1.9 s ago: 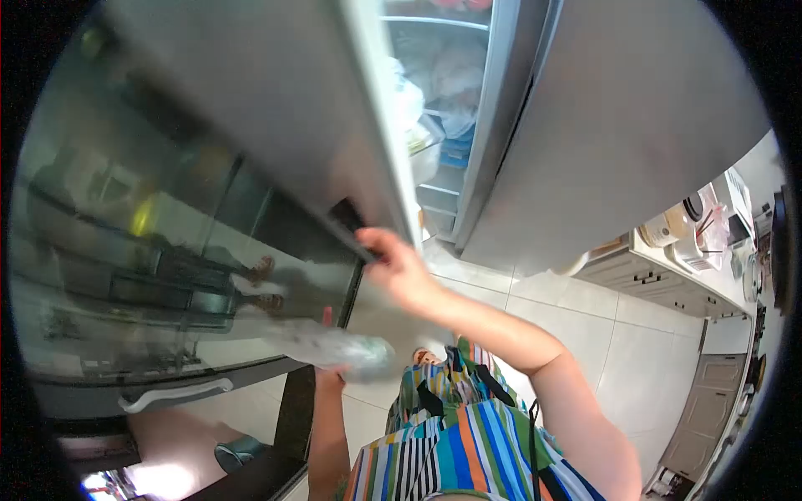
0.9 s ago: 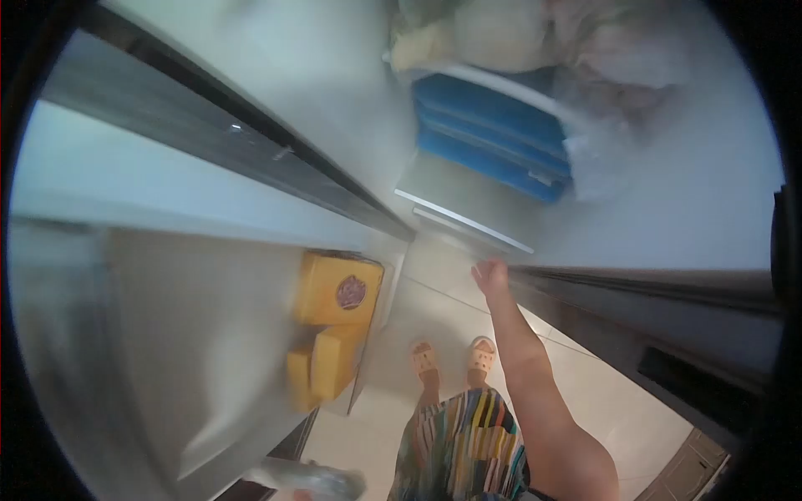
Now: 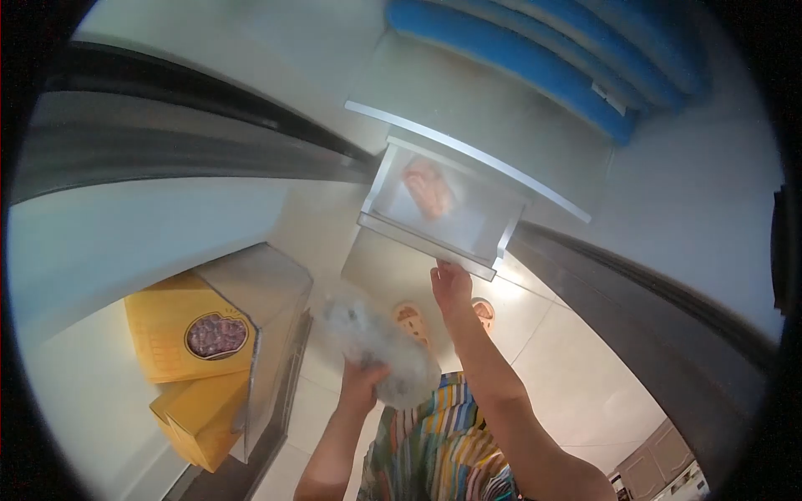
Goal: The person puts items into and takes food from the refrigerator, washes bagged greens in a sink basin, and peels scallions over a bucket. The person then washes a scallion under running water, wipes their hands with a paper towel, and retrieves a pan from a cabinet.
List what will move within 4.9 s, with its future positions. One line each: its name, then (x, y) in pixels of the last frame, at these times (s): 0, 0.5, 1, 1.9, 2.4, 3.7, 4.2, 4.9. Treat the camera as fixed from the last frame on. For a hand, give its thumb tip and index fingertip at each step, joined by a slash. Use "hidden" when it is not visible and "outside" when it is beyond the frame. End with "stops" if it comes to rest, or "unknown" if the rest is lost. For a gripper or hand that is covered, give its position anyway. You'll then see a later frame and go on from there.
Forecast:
translucent bag of frozen food: (380, 351) (397, 296) (390, 283) (431, 181) (424, 188) hidden hidden hidden
clear freezer drawer: (439, 213) (435, 209) (435, 209) (435, 209) (435, 209) (442, 226) (439, 227) (449, 226)
bag of pink frozen meat: (429, 188) (424, 184) (431, 195) (465, 222) (431, 214) hidden hidden hidden
knotted bag of greens with red label: hidden hidden hidden hidden hidden (488, 226) (488, 226) (518, 203)
left hand: (388, 370)/(369, 338) (402, 312)/(382, 293) (390, 302)/(375, 282) (457, 199)/(447, 197) (414, 264)/(411, 262) (457, 226)/(457, 226) (452, 231)/(457, 227) (469, 226)/(476, 216)
right hand: (446, 268)/(448, 258) (436, 198)/(444, 188) (439, 202)/(454, 194) (480, 223)/(501, 217) (443, 220)/(449, 196) (473, 295)/(491, 269) (539, 191)/(532, 194) (507, 182)/(539, 177)

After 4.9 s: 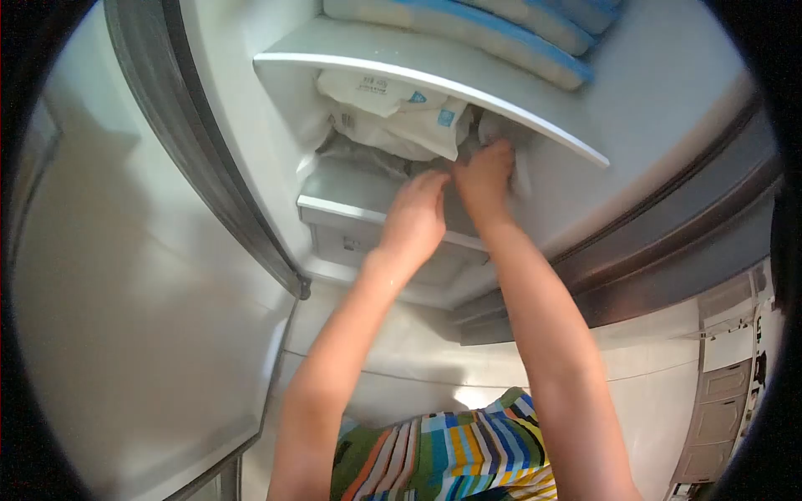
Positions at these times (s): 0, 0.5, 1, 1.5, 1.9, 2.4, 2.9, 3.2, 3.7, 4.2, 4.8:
knotted bag of greens with red label: (482, 144) (476, 150) (466, 155) (466, 147) (463, 201) (467, 216) (472, 207) (477, 212) (471, 216) (435, 302) (511, 335)
left hand: (438, 193)/(442, 179) (435, 160)/(439, 144) (435, 112)/(443, 99) (469, 79)/(466, 58) (463, 88)/(458, 72) (458, 226)/(406, 198) (446, 237)/(410, 198) (447, 238)/(413, 200) (458, 218)/(433, 212) (416, 330)/(432, 317) (388, 240)/(400, 240)
right hand: (459, 159)/(488, 140) (481, 159)/(498, 148) (484, 166)/(489, 152) (448, 148)/(502, 122) (456, 232)/(501, 205) (474, 256)/(504, 225) (529, 183)/(513, 184) (539, 171)/(513, 174) (484, 169)/(513, 155) (456, 295)/(461, 257) (564, 328)/(572, 288)

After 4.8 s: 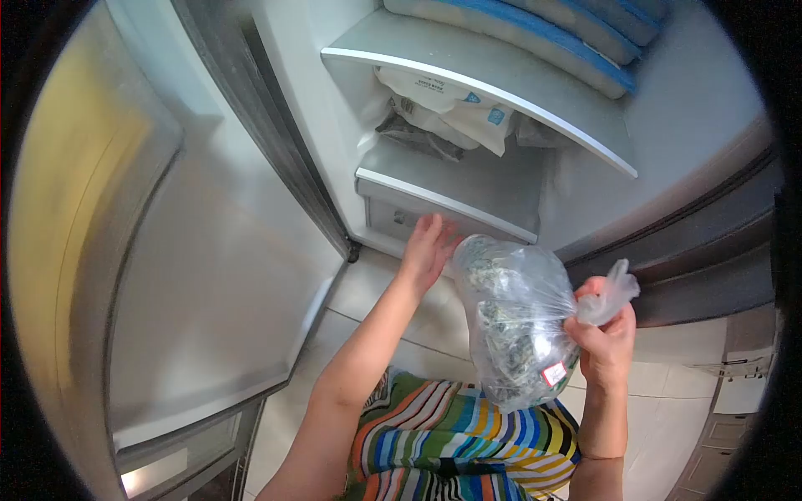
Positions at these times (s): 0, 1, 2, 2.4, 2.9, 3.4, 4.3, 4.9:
clear freezer drawer: (432, 223) (395, 269) (413, 273) (413, 273) (421, 271) (426, 283) (431, 264) (431, 264)
knotted bag of greens with red label: (520, 319) (443, 245) (433, 235) (405, 269) (417, 271) (417, 271) hidden hidden
left hand: (434, 216)/(446, 217) (360, 308)/(354, 314) (368, 236)/(366, 226) (355, 336)/(352, 327) (415, 330)/(416, 325) (418, 325)/(419, 324) (348, 494)/(352, 481) unknown
right hand: (569, 325)/(585, 290) (466, 214)/(457, 193) (461, 218)/(451, 196) (423, 250)/(407, 235) (484, 275)/(475, 264) (447, 443)/(434, 425) outside/(497, 490) unknown

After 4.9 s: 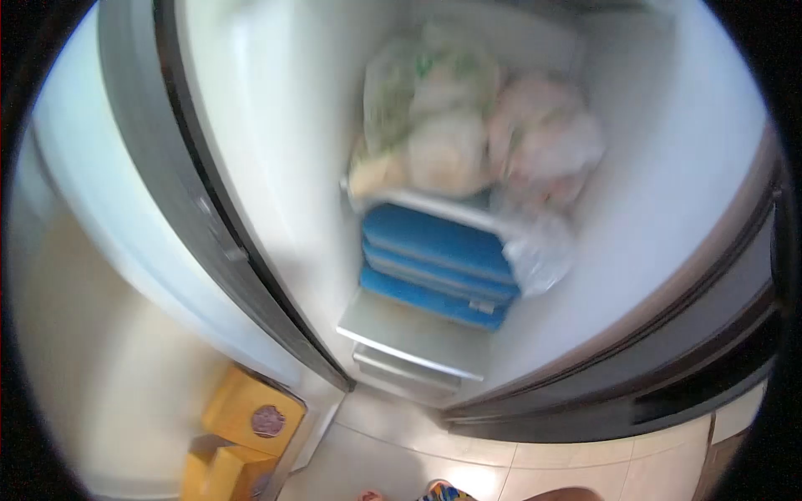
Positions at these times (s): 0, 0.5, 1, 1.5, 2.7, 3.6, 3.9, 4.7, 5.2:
gray left refrigerator door: (132, 326) (46, 213) (67, 171) (94, 150) (27, 241) (74, 113) (98, 78) (274, 111) hidden

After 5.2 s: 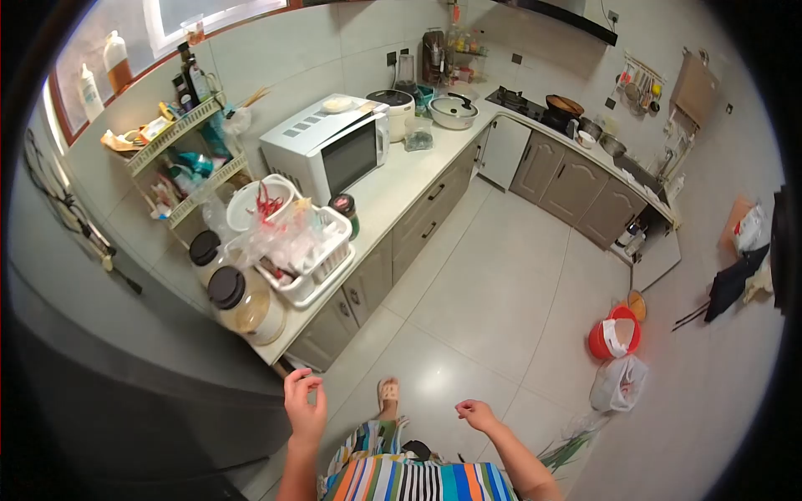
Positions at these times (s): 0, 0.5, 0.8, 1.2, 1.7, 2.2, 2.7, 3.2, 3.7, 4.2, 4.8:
small zip bag of dark greens: (419, 137) (419, 137) (419, 137) (419, 137) (426, 126) (513, 133) (573, 144) (590, 138) (602, 138) stops
left hand: (318, 387)/(316, 382) (405, 217)/(406, 212) (426, 172)/(426, 168) (433, 148)/(433, 147) (438, 124)/(438, 125) (517, 119)/(520, 126) (572, 130)/(572, 133) (589, 129)/(589, 132) (596, 131)/(594, 131) (594, 140)/(593, 139) (577, 141)/(571, 145)
right hand: (459, 410)/(458, 410) (514, 269)/(512, 272) (500, 179)/(500, 185) (435, 114)/(434, 114) (435, 115)/(434, 115) (518, 123)/(521, 125) (573, 129)/(574, 131) (597, 129)/(598, 129) (609, 131)/(610, 130) (604, 140)/(606, 141) (601, 139)/(601, 132)

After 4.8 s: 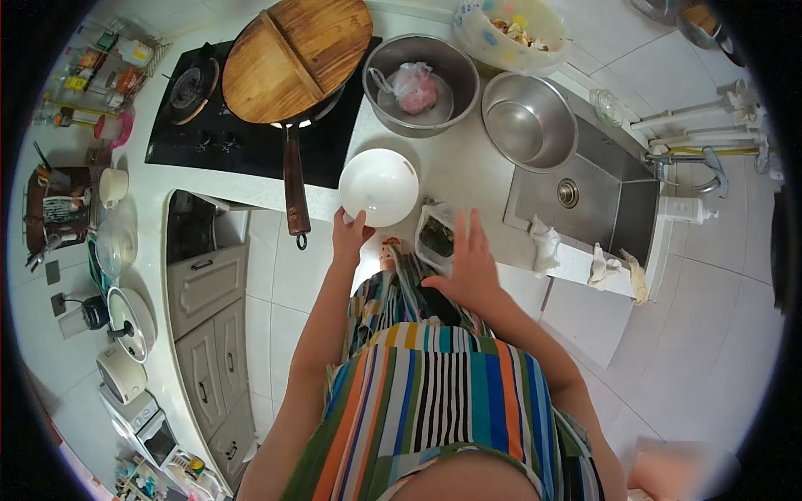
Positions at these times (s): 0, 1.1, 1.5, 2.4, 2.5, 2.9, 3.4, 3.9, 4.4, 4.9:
small zip bag of dark greens: (436, 237) (620, 266) (579, 139) (560, 150) (572, 161) (572, 161) (641, 214) (646, 218) (644, 220) (626, 226)
white bowl: (378, 188) (561, 260) (468, 210) (455, 201) stops
shallow steel basin: (529, 120) (529, 120) (529, 120) (549, 128) (566, 140) (640, 189) (653, 195) (642, 199) (636, 201) (610, 199)
chrome faucet: (692, 163) (692, 163) (692, 163) (692, 163) (692, 163) (684, 178) (698, 186) stops
left hand: (362, 214)/(350, 209) (545, 278)/(530, 248) (461, 241)/(430, 227) (537, 167)/(537, 166) (552, 179)/(549, 176) (623, 217)/(618, 211) (638, 219)/(630, 209) (625, 218)/(614, 206) (617, 222)/(609, 213) (593, 215)/(586, 210)
right hand: (444, 260)/(464, 213) (636, 272)/(642, 259) (611, 150)/(611, 137) (589, 183)/(590, 171) (613, 196)/(614, 185) (671, 194)/(674, 183) (662, 228)/(665, 212) (667, 216)/(664, 210) (662, 219)/(658, 213) (641, 227)/(639, 224)

